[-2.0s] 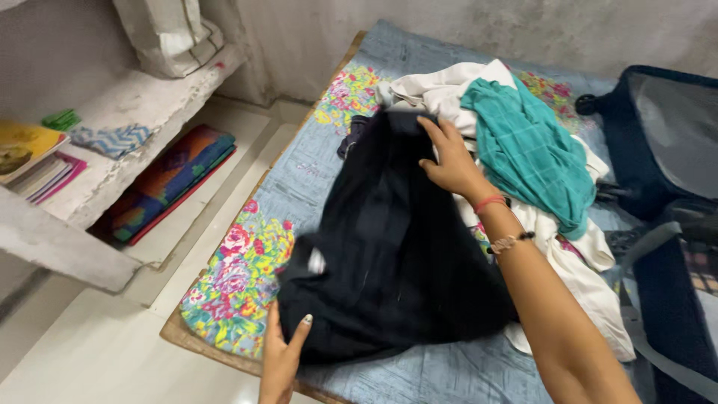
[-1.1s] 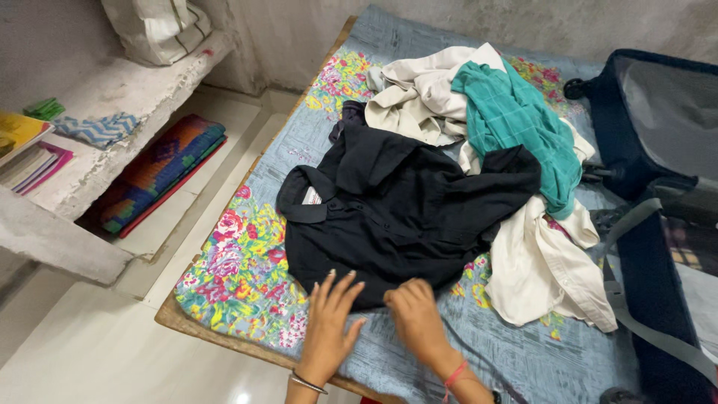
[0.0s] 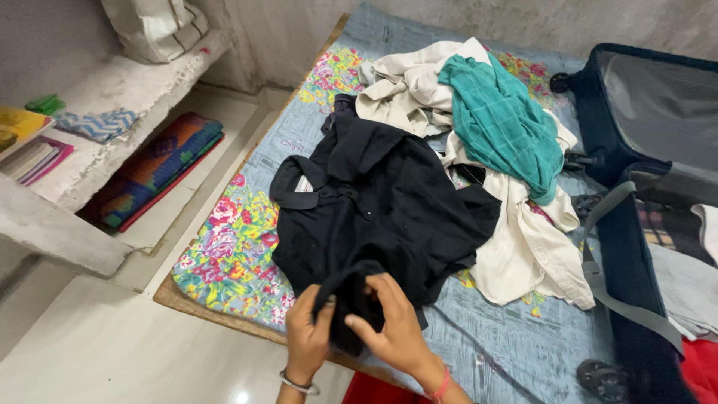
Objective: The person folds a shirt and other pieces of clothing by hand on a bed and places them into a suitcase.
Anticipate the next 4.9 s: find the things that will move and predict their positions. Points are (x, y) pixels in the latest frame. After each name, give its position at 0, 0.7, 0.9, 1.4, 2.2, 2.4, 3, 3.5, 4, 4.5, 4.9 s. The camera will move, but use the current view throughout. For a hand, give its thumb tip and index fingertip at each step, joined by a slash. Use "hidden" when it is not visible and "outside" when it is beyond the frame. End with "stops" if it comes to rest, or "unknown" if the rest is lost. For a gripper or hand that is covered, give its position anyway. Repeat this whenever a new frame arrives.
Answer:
black button-up shirt: (376, 219) (366, 219) (360, 217) (358, 233) (351, 246) (352, 230) (350, 216) (328, 224) (326, 221) (343, 235) (343, 237)
left hand: (328, 302)/(330, 296) (298, 324)/(284, 288) (255, 334)/(240, 317) (230, 325)/(218, 352) (267, 213)/(253, 215) (270, 207)/(254, 211) (262, 218)/(251, 224) (200, 227)/(192, 232) (293, 287)/(282, 280) (289, 330)/(295, 318) (308, 341)/(308, 336)
right hand: (352, 318)/(363, 291) (318, 329)/(309, 300) (344, 302)/(333, 268) (420, 299)/(413, 293) (349, 206)/(342, 174) (362, 137)/(361, 128) (302, 158)/(304, 155) (276, 181)/(262, 158) (353, 260)/(344, 239) (402, 329)/(426, 290) (448, 325)/(444, 301)

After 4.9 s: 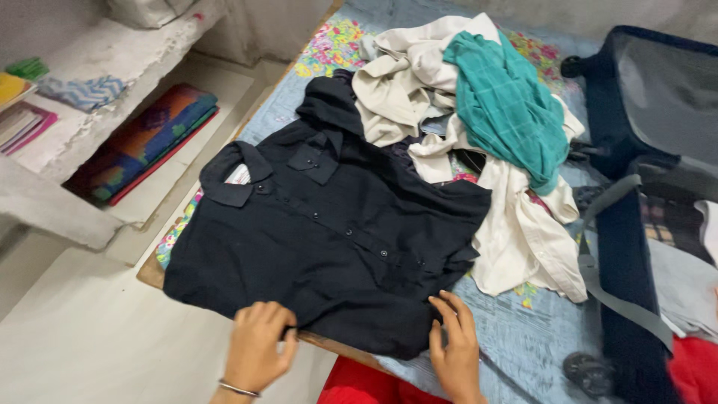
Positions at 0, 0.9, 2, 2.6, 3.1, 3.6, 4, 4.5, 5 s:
black button-up shirt: (334, 227) (324, 223) (344, 238) (367, 221) (373, 222) (356, 233) (361, 236) stops
left hand: (292, 331)/(292, 327) (398, 296)/(398, 288) (394, 197)/(411, 181) (384, 146)/(387, 143) (453, 258)/(458, 245) outside/(467, 397) outside/(472, 387) outside (465, 399)/(464, 394)
right hand: (437, 324)/(435, 300) (451, 262)/(450, 261) (492, 212)/(483, 180) (535, 212)/(538, 204) (533, 254)/(548, 234) (524, 361)/(527, 354) (519, 381)/(520, 376) (505, 358)/(530, 350) (495, 356)/(504, 340)

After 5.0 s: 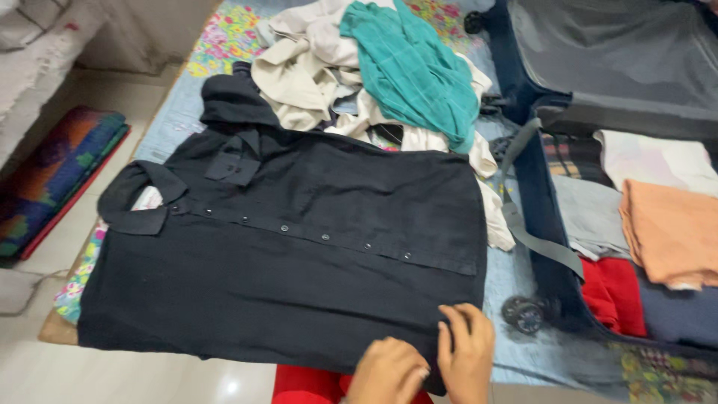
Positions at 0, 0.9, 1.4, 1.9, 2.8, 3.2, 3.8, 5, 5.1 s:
black button-up shirt: (292, 241) (300, 236) (270, 220) (267, 201) (257, 231) (261, 258) (266, 258) (254, 274) (251, 274)
left hand: (421, 374)/(420, 369) (193, 298)/(160, 281) (190, 179)/(176, 163) (190, 182)/(172, 161) (135, 293)/(141, 273) (76, 374)/(90, 362) (133, 271)/(122, 279) (111, 340)/(108, 345) (98, 327)/(93, 332)
right hand: (443, 324)/(447, 307) (240, 329)/(237, 313) (203, 169)/(202, 141) (256, 69)/(269, 71) (155, 289)/(138, 272) (180, 292)/(160, 285) (196, 295)/(176, 281) (194, 340)/(170, 341) (196, 338)/(169, 342)

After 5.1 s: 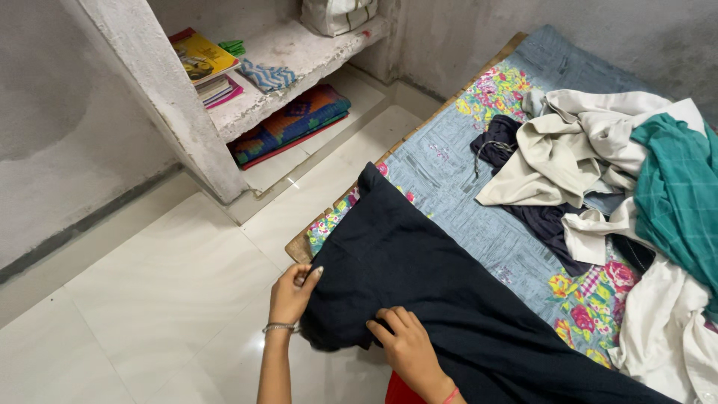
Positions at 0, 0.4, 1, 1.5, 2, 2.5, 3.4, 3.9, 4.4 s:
black button-up shirt: (454, 309) (458, 318) (470, 325) (480, 342) (473, 352) (464, 347) (453, 337) (459, 335) (459, 335)
left hand: (321, 271)/(311, 271) (312, 251)/(310, 257) (382, 294)/(375, 292) (391, 346)/(391, 340) (388, 346)/(388, 341) (399, 358)/(406, 355) outside/(578, 398) outside/(589, 382) outside/(570, 374)
right hand: (389, 333)/(371, 322) (387, 340)/(371, 327) (427, 353)/(421, 345) (411, 346)/(406, 329) outside outside outside outside outside

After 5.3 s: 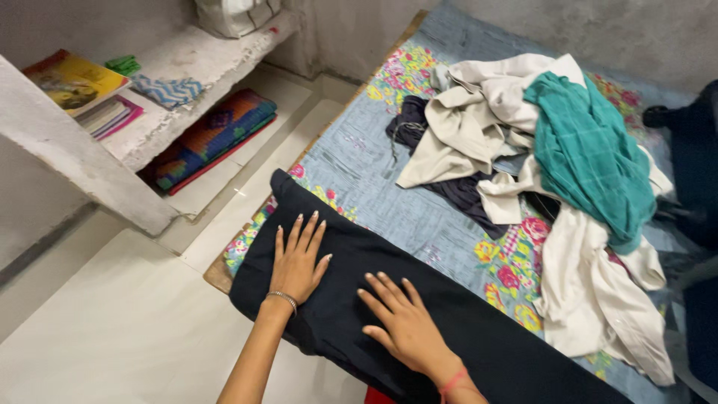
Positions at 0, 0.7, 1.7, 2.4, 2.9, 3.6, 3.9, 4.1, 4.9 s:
black button-up shirt: (409, 314) (409, 314) (394, 310) (393, 298) (391, 303) (408, 305) (423, 308) (423, 315) (423, 326)
left hand: (328, 255)/(322, 221) (312, 232)/(307, 207) (239, 284)/(233, 290) (275, 302)/(288, 287) (281, 261)/(286, 262) (320, 255)/(298, 242) (341, 258)/(331, 252) (352, 282)/(350, 246) (385, 330)/(390, 289)
right hand: (365, 330)/(362, 289) (339, 268)/(334, 241) (317, 382)/(315, 374) (270, 393)/(281, 367) (382, 316)/(341, 304) (463, 317)/(436, 298) (422, 336)/(425, 323) (426, 330)/(415, 317) (538, 399)/(577, 384)

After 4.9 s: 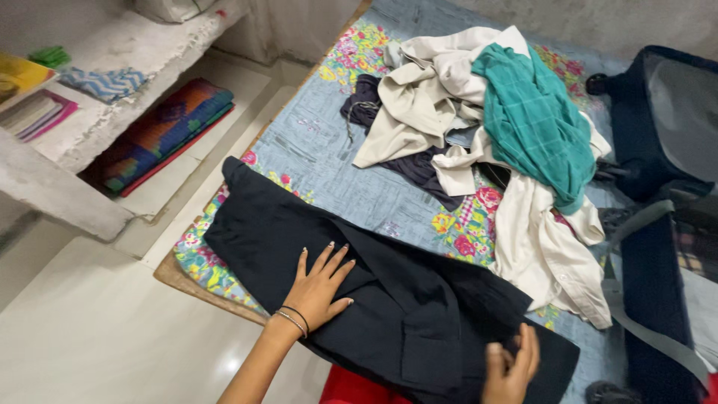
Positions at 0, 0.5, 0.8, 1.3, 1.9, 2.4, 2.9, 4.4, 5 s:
black button-up shirt: (387, 297) (385, 301) (379, 297) (382, 296) (373, 301) (382, 297) (382, 297) (396, 296) (428, 329)
left hand: (350, 304)/(352, 264) (313, 297)/(347, 265) (309, 298)/(346, 263) (299, 296)/(338, 268) (285, 317)/(330, 283) (307, 306)/(310, 277) (267, 244)/(239, 213) (308, 250)/(299, 215) (462, 372)/(477, 311)
right hand: (493, 349)/(527, 331) (490, 322)/(489, 315) (509, 295)/(520, 312) (502, 289)/(518, 284) (522, 360)/(548, 339) (479, 331)/(494, 308) (306, 307)/(298, 274) (350, 283)/(350, 248) (490, 329)/(493, 313)

